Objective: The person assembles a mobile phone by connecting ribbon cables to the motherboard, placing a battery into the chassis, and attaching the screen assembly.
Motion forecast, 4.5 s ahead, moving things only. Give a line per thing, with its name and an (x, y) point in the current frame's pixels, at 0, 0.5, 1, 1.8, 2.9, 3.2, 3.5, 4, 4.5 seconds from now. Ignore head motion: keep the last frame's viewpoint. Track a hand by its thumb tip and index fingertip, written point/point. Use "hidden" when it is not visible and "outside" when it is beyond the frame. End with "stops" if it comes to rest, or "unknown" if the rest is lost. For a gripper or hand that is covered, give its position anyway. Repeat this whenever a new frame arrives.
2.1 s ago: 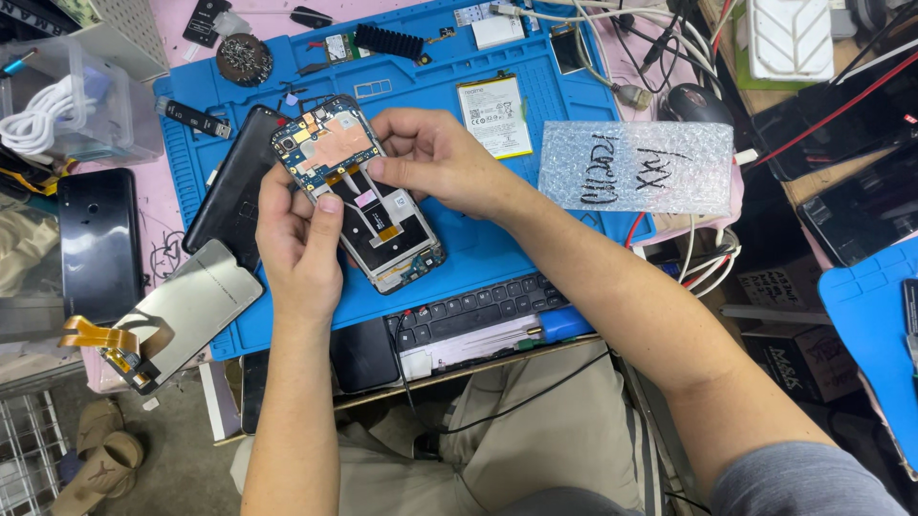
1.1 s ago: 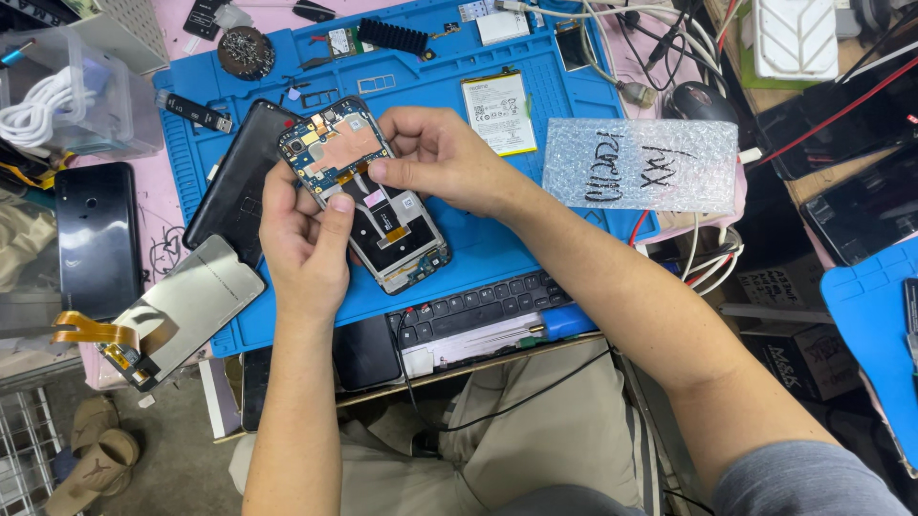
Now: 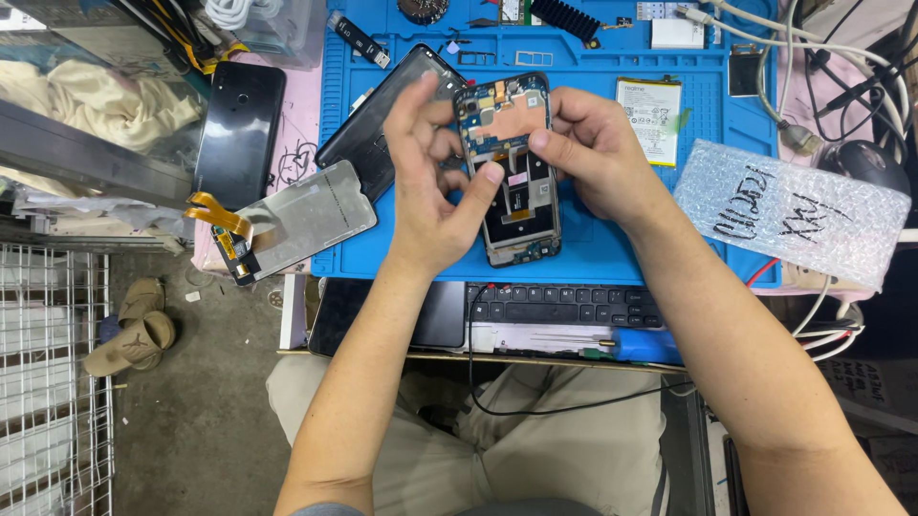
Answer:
open phone chassis with motherboard: (511, 169) (515, 147) (520, 145) (535, 145) (545, 147) stops
left hand: (493, 170)/(431, 88) (522, 179)/(509, 161) (524, 181)/(502, 187) (533, 189)/(517, 173) (536, 190)/(521, 177) (534, 191)/(516, 187) (534, 186)/(515, 185) (526, 187)/(512, 162) (512, 184)/(496, 154)
right hand: (537, 135)/(524, 121) (553, 116)/(543, 96) (554, 123)/(563, 100) (543, 131)/(543, 87) (556, 148)/(563, 104) (564, 153)/(567, 121) (549, 151)/(562, 113) (562, 136)/(567, 91) (562, 141)/(567, 103)

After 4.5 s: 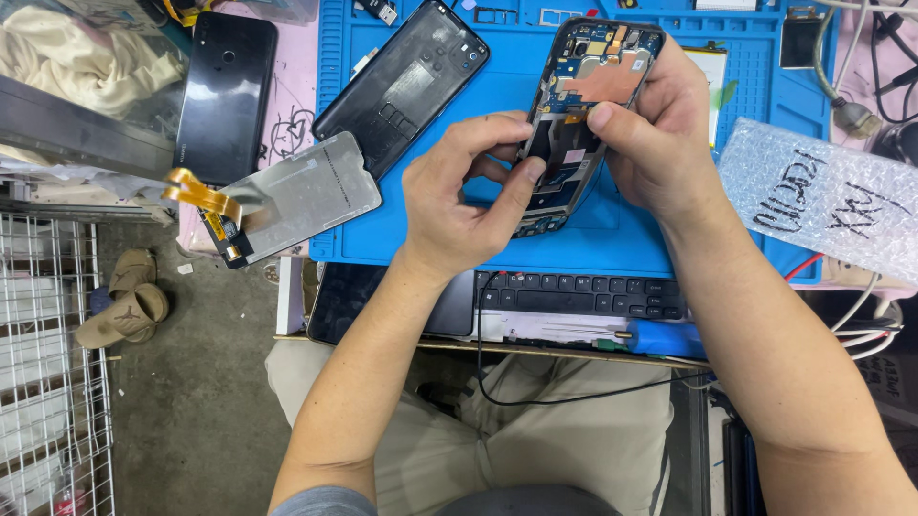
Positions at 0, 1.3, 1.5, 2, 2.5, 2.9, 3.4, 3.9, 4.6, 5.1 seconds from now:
open phone chassis with motherboard: (582, 123) (580, 152) (582, 212) (587, 228) (578, 220) stops
left hand: (537, 161)/(522, 126) (503, 165)/(478, 44) (533, 201)/(526, 86) (541, 222)/(557, 134) (533, 225)/(550, 140) (536, 223)/(548, 137) (541, 214)/(541, 134) (535, 215)/(536, 132) (538, 220)/(539, 137) (538, 223)/(540, 138)
right hand: (596, 112)/(604, 67) (596, 124)/(574, 42) (574, 191)/(540, 76) (608, 231)/(615, 189) (597, 247)/(597, 195) (641, 230)/(639, 215) (654, 234)/(672, 199) (657, 229)/(669, 197) (654, 226)/(662, 194) (645, 238)/(661, 216)

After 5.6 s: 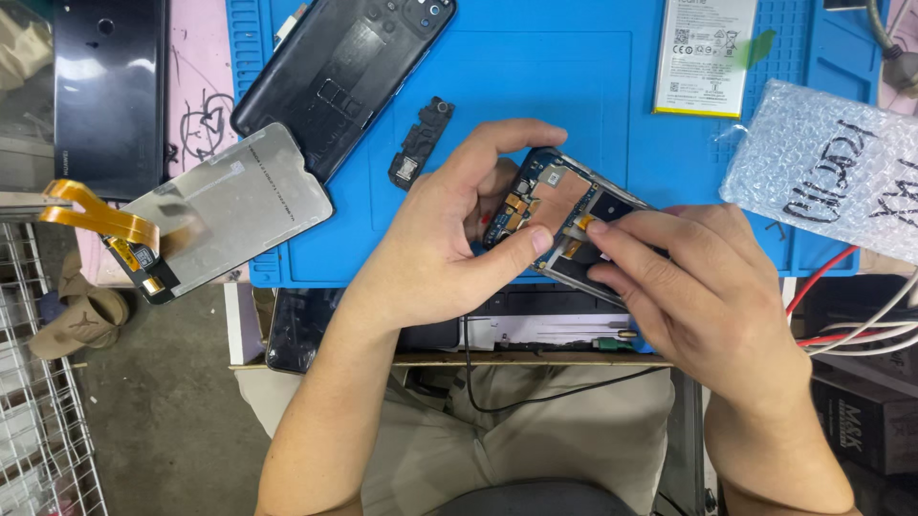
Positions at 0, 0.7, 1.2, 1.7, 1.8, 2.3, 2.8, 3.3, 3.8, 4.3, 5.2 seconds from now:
right hand: (596, 272)/(600, 231) (606, 281)/(586, 237) (610, 281)/(591, 235) (625, 285)/(588, 227) (626, 286)/(590, 226) (614, 277)/(589, 228) (617, 283)/(597, 238) (610, 289)/(592, 235) (618, 292)/(593, 233) (584, 297)/(592, 225) (574, 284)/(580, 221)

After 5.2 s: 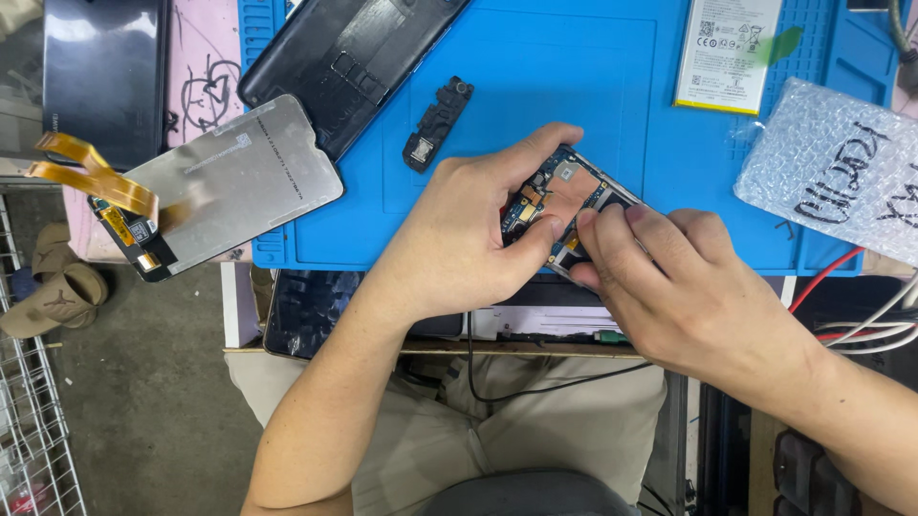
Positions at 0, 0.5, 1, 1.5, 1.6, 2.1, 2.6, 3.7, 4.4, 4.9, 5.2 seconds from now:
open phone chassis with motherboard: (591, 229) (594, 232) (592, 230) (597, 229) (598, 228) (599, 228) (598, 227) (636, 245) (597, 203) (580, 176) (576, 173)
left hand: (561, 222)/(579, 128) (564, 224)/(583, 113) (562, 221)/(583, 110) (564, 220)/(581, 116) (562, 221)/(578, 118) (564, 220)/(580, 115) (562, 223)/(580, 109) (569, 215)/(591, 110) (573, 222)/(569, 70) (535, 165)/(553, 89) (521, 148)/(540, 94)
right hand: (586, 275)/(596, 210) (599, 272)/(602, 219) (618, 272)/(602, 231) (630, 285)/(581, 241) (632, 285)/(578, 240) (619, 285)/(574, 236) (597, 293)/(574, 235) (789, 286)/(811, 236) (656, 293)/(644, 260) (623, 288)/(613, 256) (620, 279)/(607, 240)

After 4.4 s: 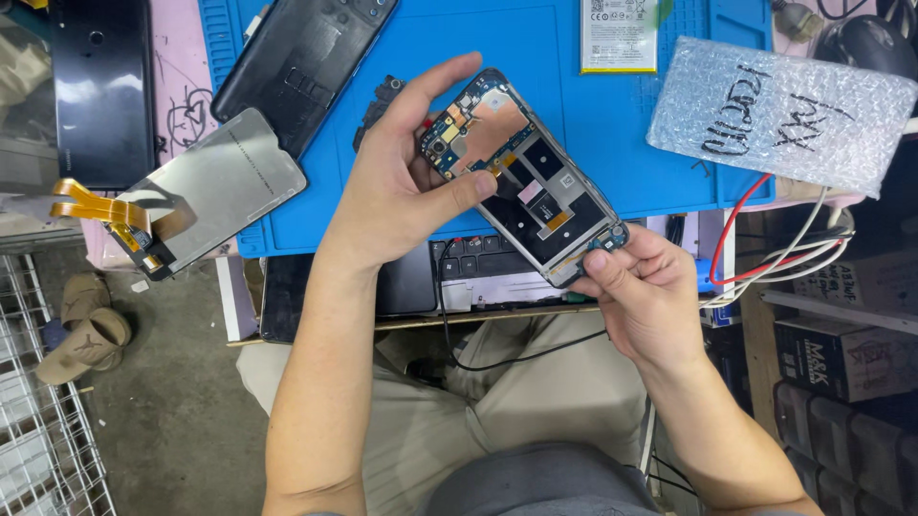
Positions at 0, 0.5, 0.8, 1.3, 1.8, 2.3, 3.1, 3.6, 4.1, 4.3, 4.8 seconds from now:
open phone chassis with motherboard: (524, 178) (500, 154) (498, 152) (486, 148) (478, 113) (478, 109) (484, 117) (483, 123) (486, 116) (490, 117) (500, 112)
white phone battery with yellow edges: (620, 27) (620, 27) (620, 27) (620, 27) (616, 1) (653, 27) (517, 161) (511, 166) (511, 159) stops
left hand: (493, 188)/(473, 67) (447, 142)/(460, 82) (438, 132)/(451, 89) (429, 121)/(441, 65) (417, 98)/(415, 35) (414, 97)/(402, 25) (463, 136)/(423, 25) (485, 170)/(431, 34) (482, 166)/(429, 36) (483, 170)/(427, 39) (489, 166)/(434, 36)
right hand: (597, 254)/(583, 228) (565, 252)/(553, 226) (560, 244)/(546, 213) (617, 21)/outside (585, 41)/outside (684, 26)/outside (537, 155)/(548, 114) (541, 166)/(564, 143) (549, 191)/(558, 125) (552, 190)/(563, 133) (545, 191)/(554, 145)

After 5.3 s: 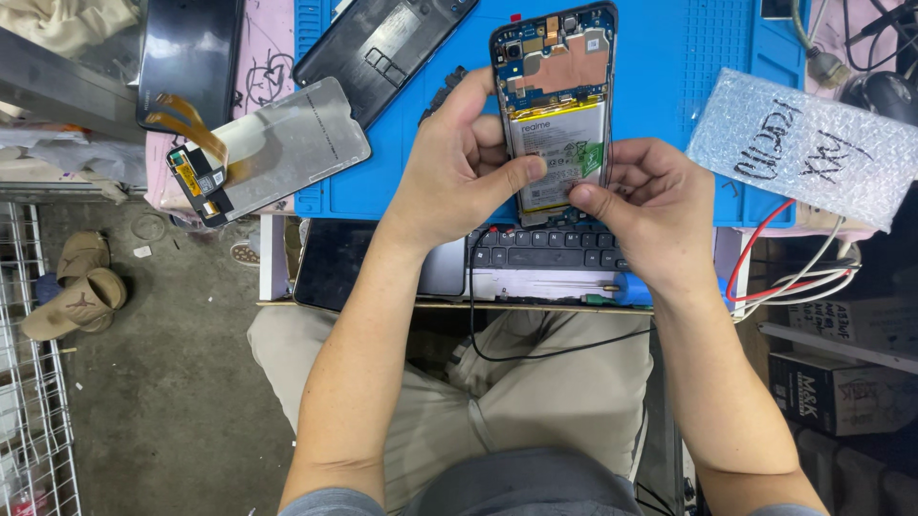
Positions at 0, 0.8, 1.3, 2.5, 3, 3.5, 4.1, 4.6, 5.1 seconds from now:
open phone chassis with motherboard: (555, 112) (562, 126) (561, 126) (545, 114) (514, 85) (521, 53) outside outside outside
white phone battery with yellow edges: (559, 155) (559, 170) (559, 169) (552, 154) (531, 113) (539, 84) outside (592, 12) (595, 17)
left hand: (542, 166)/(525, 68) (543, 178)/(530, 74) (544, 179)/(529, 71) (537, 160)/(520, 63) (512, 118)/(474, 40) (530, 102)/(489, 22) outside (549, 19)/outside (541, 30)/outside
right hand: (578, 190)/(594, 155) (595, 113)/(593, 80) (592, 100)/(591, 75) (582, 116)/(576, 111) (574, 162)/(563, 132) (512, 173)/(529, 32) (580, 41)/outside (551, 57)/outside (548, 56)/outside

